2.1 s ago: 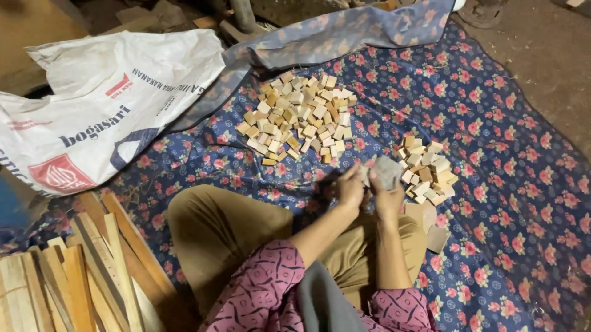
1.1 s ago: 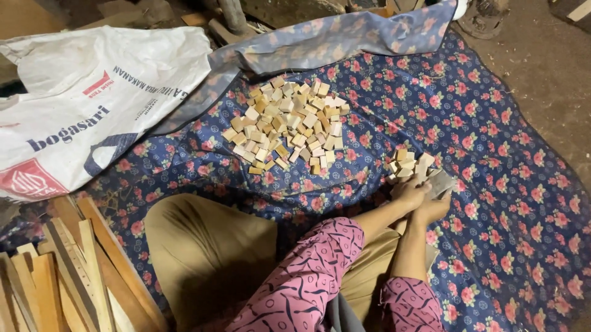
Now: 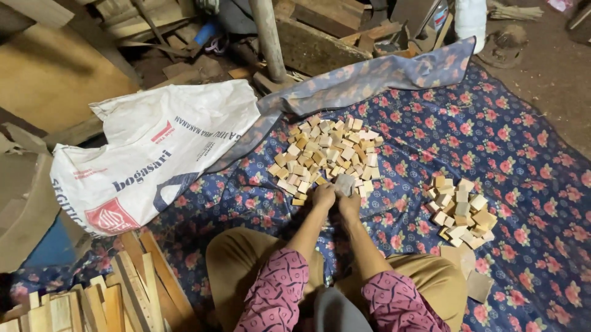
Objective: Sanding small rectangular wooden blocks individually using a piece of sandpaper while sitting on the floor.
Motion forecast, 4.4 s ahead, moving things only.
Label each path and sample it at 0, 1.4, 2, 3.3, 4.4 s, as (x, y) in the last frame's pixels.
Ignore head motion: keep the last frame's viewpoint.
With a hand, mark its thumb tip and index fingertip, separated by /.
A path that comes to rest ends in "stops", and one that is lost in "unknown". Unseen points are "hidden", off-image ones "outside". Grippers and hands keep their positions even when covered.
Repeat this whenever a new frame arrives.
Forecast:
grey sandpaper piece: (344, 184) (375, 219) (373, 207) (369, 211) (368, 210)
small wooden block: hidden (353, 226) (352, 218) (347, 219) (346, 216)
left hand: (335, 186)/(335, 185) (352, 220)/(353, 212) (350, 212)/(351, 206) (346, 210)/(347, 207) (344, 205)/(345, 204)
right hand: (335, 191)/(343, 189) (352, 217)/(364, 222) (348, 207)/(360, 203) (347, 213)/(360, 204) (349, 212)/(360, 205)

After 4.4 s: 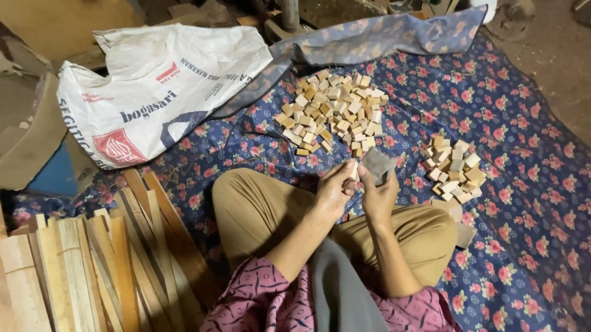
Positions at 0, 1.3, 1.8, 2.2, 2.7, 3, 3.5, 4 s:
grey sandpaper piece: (378, 165) (385, 168) (378, 173) (385, 162) (376, 170) (376, 173) (399, 172) (388, 165)
left hand: (353, 160)/(353, 161) (357, 164)/(356, 167) (356, 165)/(356, 165) (358, 167)/(358, 165) (353, 163)/(355, 165) (354, 160)/(355, 165) (356, 168)/(356, 163) (357, 174)/(357, 166)
right hand: (359, 166)/(370, 160) (366, 169)/(378, 165) (355, 173)/(368, 167) (363, 161)/(376, 156) (354, 169)/(366, 164) (353, 172)/(366, 167) (383, 167)/(389, 174) (362, 159)/(374, 164)

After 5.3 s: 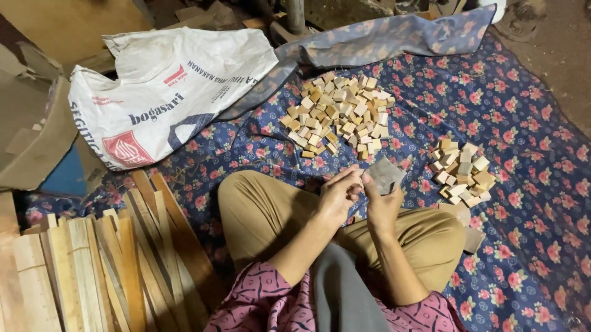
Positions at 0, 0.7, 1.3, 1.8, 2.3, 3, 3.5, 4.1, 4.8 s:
left hand: (359, 174)/(356, 165) (361, 175)/(358, 169) (362, 178)/(359, 169) (359, 172)/(359, 165) (366, 176)/(367, 176) (360, 173)/(358, 169) (360, 167)/(360, 162) (358, 174)/(359, 169) (362, 174)/(361, 170)
right hand: (358, 172)/(371, 168) (366, 169)/(380, 164) (369, 167)/(382, 163) (363, 177)/(376, 178) (373, 167)/(382, 174) (357, 175)/(367, 174) (362, 167)/(369, 167) (356, 175)/(365, 173) (366, 173)/(374, 170)

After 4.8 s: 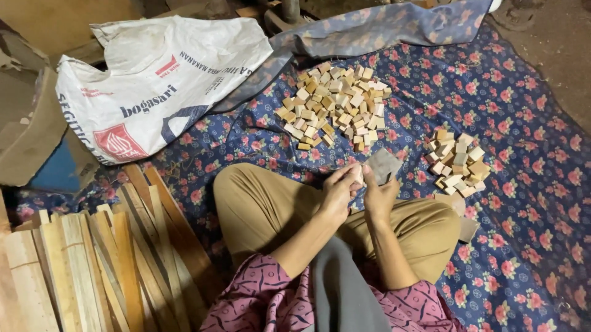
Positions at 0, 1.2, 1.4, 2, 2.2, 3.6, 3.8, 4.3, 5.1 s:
grey sandpaper piece: (383, 165) (380, 168) (386, 167) (398, 168) (400, 169) (388, 169) (390, 168) (381, 177) (390, 170)
right hand: (361, 166)/(369, 163) (357, 166)/(366, 163) (361, 163)/(369, 164) (380, 162)/(385, 168) (386, 164)/(391, 171) (366, 165)/(377, 168) (366, 164)/(376, 167) (354, 173)/(367, 174) (368, 166)/(378, 173)

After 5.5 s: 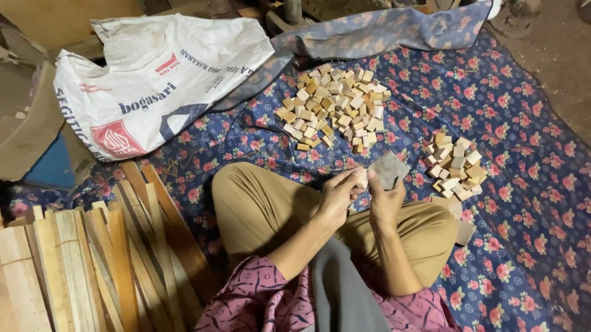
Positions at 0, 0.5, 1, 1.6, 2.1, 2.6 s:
grey sandpaper piece: (389, 170) (378, 176) (384, 166) (383, 170) (385, 169) (376, 176)
right hand: (367, 164)/(377, 169) (352, 171)/(363, 171) (363, 161)/(373, 160) (357, 163)/(366, 166) (365, 162)/(373, 169) (351, 171)/(362, 170)

